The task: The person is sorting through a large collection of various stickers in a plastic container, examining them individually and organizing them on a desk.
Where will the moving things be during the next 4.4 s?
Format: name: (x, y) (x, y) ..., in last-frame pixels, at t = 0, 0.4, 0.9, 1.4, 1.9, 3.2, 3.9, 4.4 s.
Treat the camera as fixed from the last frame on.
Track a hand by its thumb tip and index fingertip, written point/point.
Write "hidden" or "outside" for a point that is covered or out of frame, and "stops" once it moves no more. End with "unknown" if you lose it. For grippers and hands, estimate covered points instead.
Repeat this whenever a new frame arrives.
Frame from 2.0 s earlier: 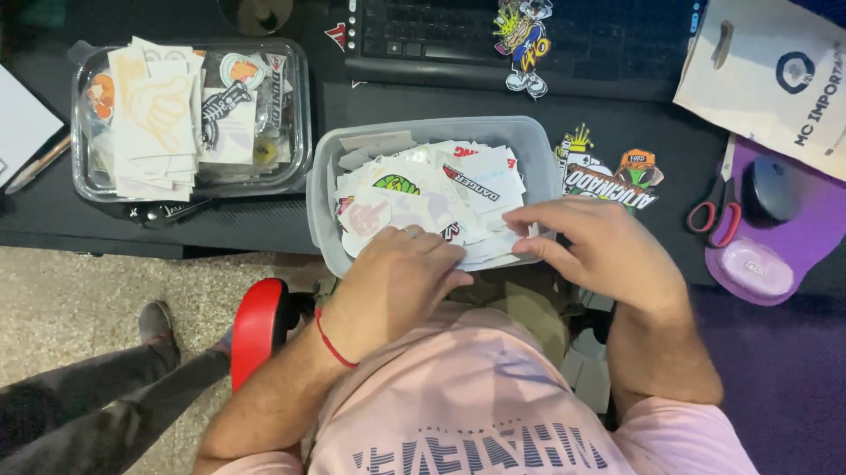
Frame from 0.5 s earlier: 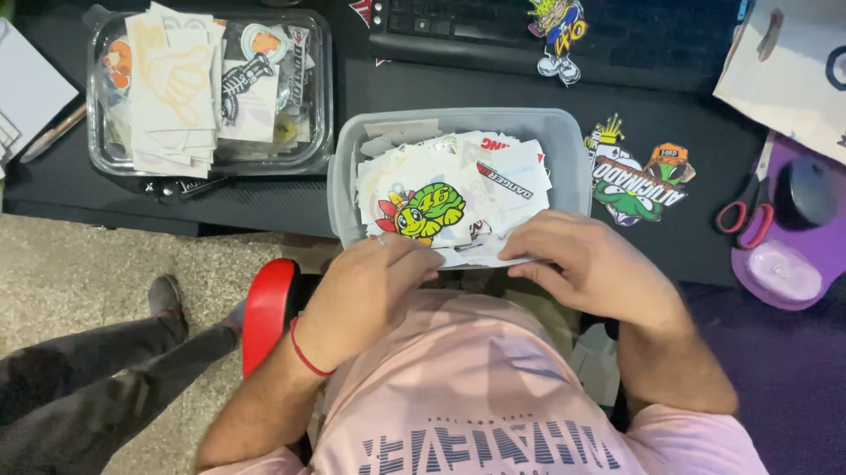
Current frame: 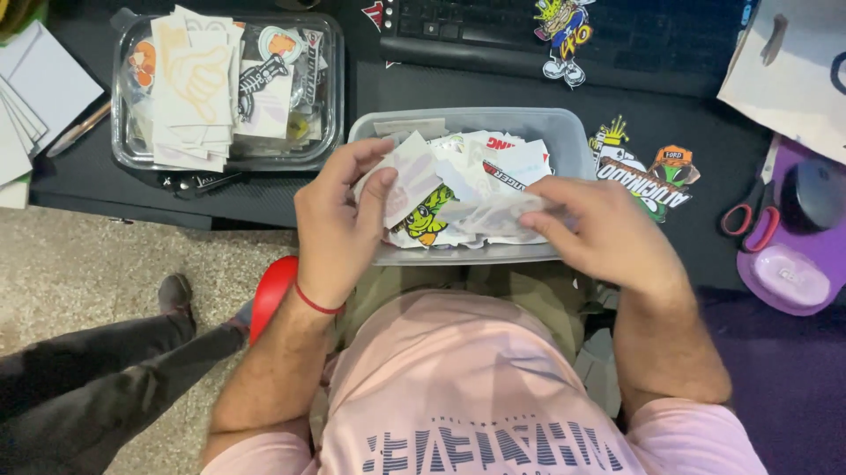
stack of pale white decals: (500, 207) (534, 177) (428, 163) (408, 159) (62, 90) (185, 81) stops
colorful THE DOCTOR sticker: hidden hidden hidden (522, 168) (533, 192) (269, 50) (266, 83) (266, 83)
green and yellow turtle sticker: (426, 215) (426, 215) (426, 215) (426, 215) (426, 215) (426, 215) (452, 196) (517, 188)
Powerpuff Girl sticker with red bow: (402, 210) (402, 210) (402, 210) (402, 210) (402, 210) (402, 210) (402, 210) (430, 196)
left hand: (386, 166)/(390, 142) (385, 148)/(380, 122) (408, 158)/(398, 140) (388, 158)/(374, 136) (58, 94)/(35, 89) (253, 103)/(262, 91) (391, 188)/(395, 173) (424, 207)/(422, 170)
right hand: (526, 213)/(517, 206) (541, 193)/(542, 164) (481, 200)/(495, 167) (524, 166)/(518, 134) (529, 193)/(553, 203) (527, 183)/(532, 164) (484, 195)/(476, 164) (548, 178)/(549, 158)

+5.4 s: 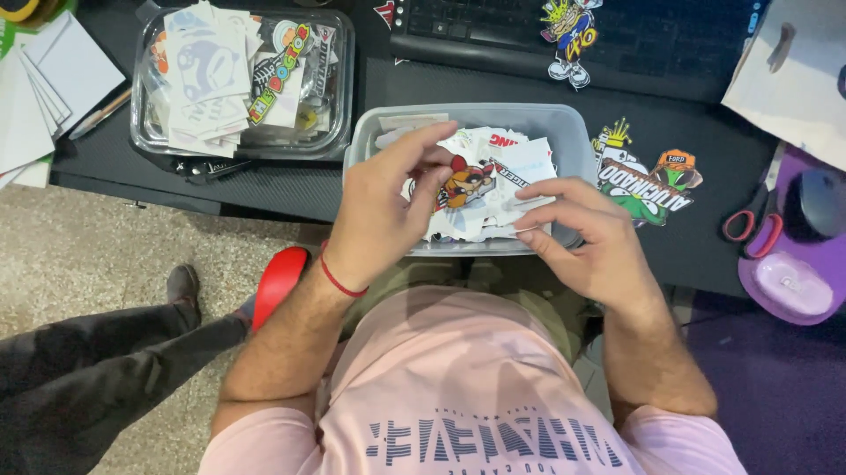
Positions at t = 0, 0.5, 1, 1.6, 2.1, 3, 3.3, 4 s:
Powerpuff Girl sticker with red bow: (465, 181) (505, 204) (516, 201) (524, 193) stops
Daffy Duck sticker: hidden (440, 195) (432, 182) (430, 173) stops
left hand: (442, 170)/(457, 125) (445, 163)/(439, 129) (430, 188)/(425, 152) (421, 166)/(415, 129) (411, 157)/(415, 125) stops

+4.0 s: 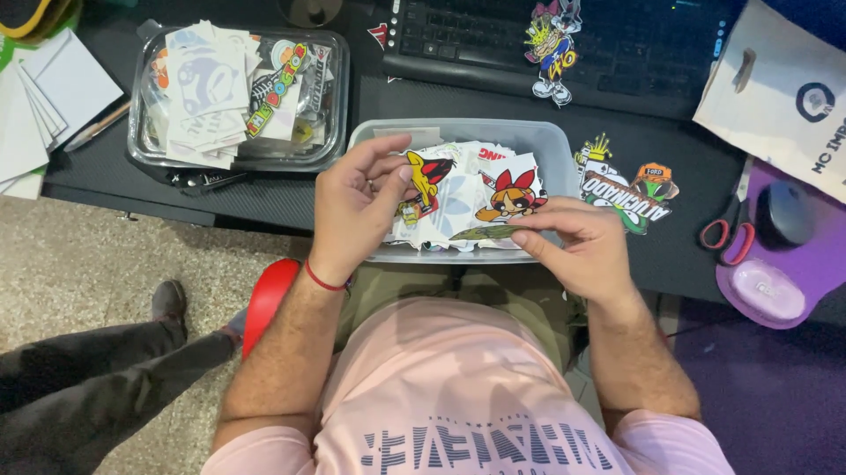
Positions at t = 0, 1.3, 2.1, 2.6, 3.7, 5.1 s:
green and yellow turtle sticker: (486, 232) (581, 225) (504, 263) (573, 221) (539, 213) (564, 212)
Powerpuff Girl sticker with red bow: (510, 197) hidden (507, 246) hidden (557, 196) (584, 195)
Daffy Duck sticker: (423, 185) (416, 206) (468, 258) hidden hidden hidden
pale blue Adidas decal: (455, 205) (455, 205) (455, 205) (447, 189) (528, 189) (550, 195)
left hand: (405, 171)/(408, 137) (413, 209)/(396, 197) (477, 267)/(479, 249) (411, 181)/(419, 141) (409, 229)/(399, 174) (399, 214)/(400, 222)
right hand: (513, 235)/(518, 222) (580, 228)/(597, 209) (508, 263)/(508, 258) (576, 215)/(581, 210) (562, 212)/(587, 189) (585, 207)/(609, 181)

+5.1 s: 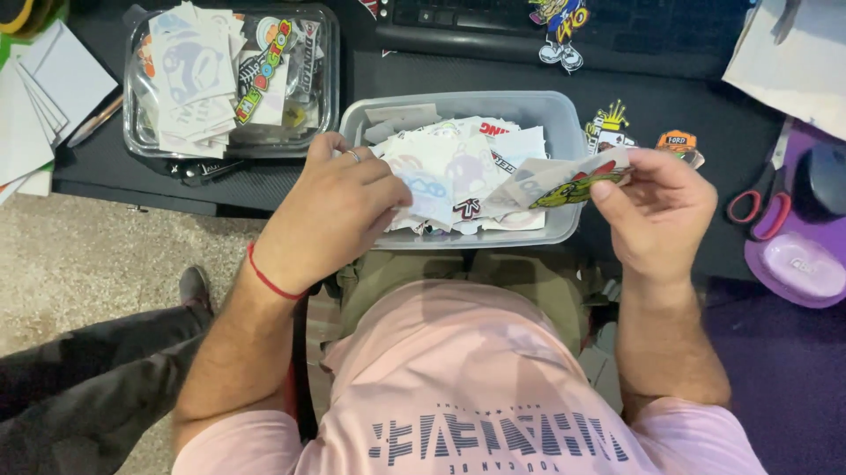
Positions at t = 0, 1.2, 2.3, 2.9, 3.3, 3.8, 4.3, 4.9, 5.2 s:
green and yellow turtle sticker: (574, 190) hidden (623, 188) hidden hidden hidden (582, 201) (577, 201) (573, 202)
Powerpuff Girl sticker with red bow: (595, 172) hidden (649, 151) hidden hidden hidden hidden hidden hidden
pale blue Adidas decal: (549, 177) hidden (609, 173) hidden hidden hidden hidden hidden hidden
white decal with round pink logo: hidden (410, 174) (410, 174) (410, 174) (410, 174) (410, 174) (406, 190) (204, 131) (62, 176)
left hand: (396, 199)/(397, 208) (479, 252)/(475, 253) (457, 216)/(438, 164) (511, 211)/(527, 186) (460, 184)/(438, 153) (499, 205)/(526, 192) (407, 221)/(403, 135) (198, 118)/(192, 132) (54, 192)/outside
right hand: (597, 184)/(624, 154) (520, 244)/(508, 244) (646, 173)/(656, 125) (561, 209)/(569, 208) (626, 186)/(638, 181) (550, 226)/(556, 220) (588, 200)/(613, 162) (587, 197)/(603, 173) (584, 198)/(599, 179)

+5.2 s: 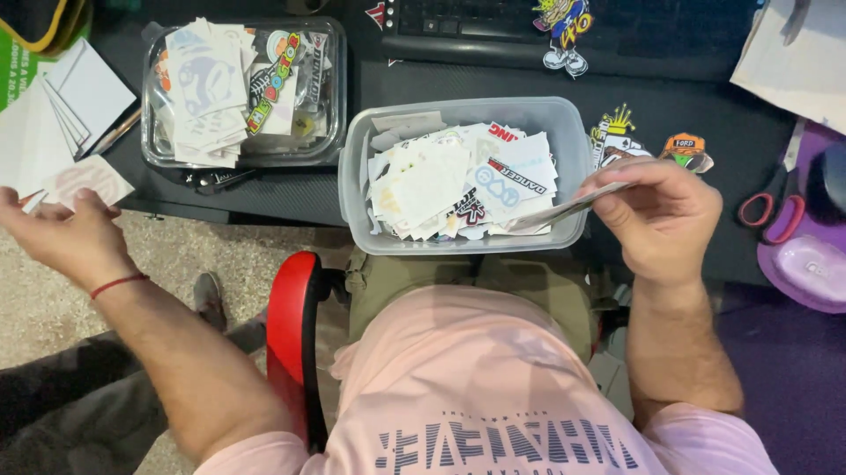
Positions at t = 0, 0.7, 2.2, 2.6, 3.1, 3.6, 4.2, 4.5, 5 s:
green and yellow turtle sticker: (582, 203) (592, 178) (588, 197) (589, 199) (589, 200) (548, 214) hidden hidden hidden
Powerpuff Girl sticker with red bow: hidden (625, 154) (617, 182) hidden hidden hidden hidden hidden hidden
pale blue Adidas decal: hidden (577, 156) (566, 186) hidden hidden hidden hidden hidden hidden
white decal with round pink logo: (87, 185) (121, 175) (121, 175) (121, 175) (121, 175) hidden hidden hidden hidden
yellow and blue sun sticker: hidden hidden (423, 175) (423, 175) (423, 157) hidden hidden hidden hidden
white decal with pink number 93: hidden hidden hidden hidden (416, 209) (416, 196) (417, 178) (435, 198) (468, 166)
left hand: (79, 199)/(7, 188) (412, 192)/(389, 185) (397, 201)/(409, 177) (489, 222)/(525, 193) (397, 160)/(400, 159) (481, 207)/(488, 169) (400, 170)/(398, 159) (414, 181)/(417, 169) (445, 226)/(456, 222)
right hand: (592, 199)/(608, 181) (619, 171)/(626, 147) (601, 197)/(621, 170) (559, 239)/(550, 225) (589, 204)/(592, 196) (557, 219)/(563, 212) (583, 212)/(599, 208) (582, 219)/(594, 208) (556, 243)/(552, 246)

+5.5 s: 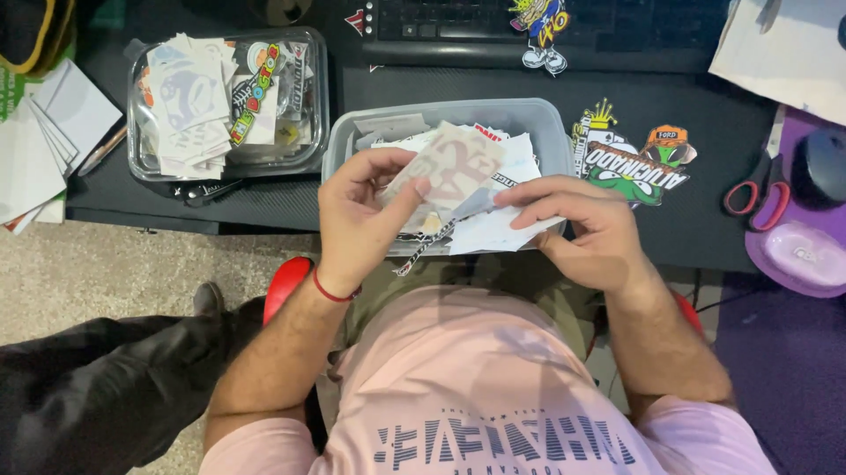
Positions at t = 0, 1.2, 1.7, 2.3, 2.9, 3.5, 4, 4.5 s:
green and yellow turtle sticker: hidden (646, 159) (758, 138) (532, 297) (508, 345) stops
Powerpuff Girl sticker with red bow: hidden (690, 135) (621, 202) (547, 274) (504, 321) stops
white decal with pink number 93: (452, 172) (699, 105) hidden hidden hidden hidden hidden hidden
white decal with pale purple heart: hidden hidden (399, 177) (393, 186) (410, 193) (407, 223) (392, 224) (352, 186)
left hand: (425, 174)/(414, 155) (440, 229)/(436, 174) (367, 172)/(357, 180) (471, 303)/(496, 275) (396, 200)/(402, 155) (387, 217)/(394, 217) (352, 224)/(366, 229) (344, 202)/(325, 190)
right hand: (517, 226)/(515, 227) (667, 162)/(752, 86) (786, 129)/(777, 93) (538, 292)/(529, 258) (497, 333)/(486, 301) (499, 328)/(492, 297) (500, 333)/(488, 291) (502, 334)/(489, 296)

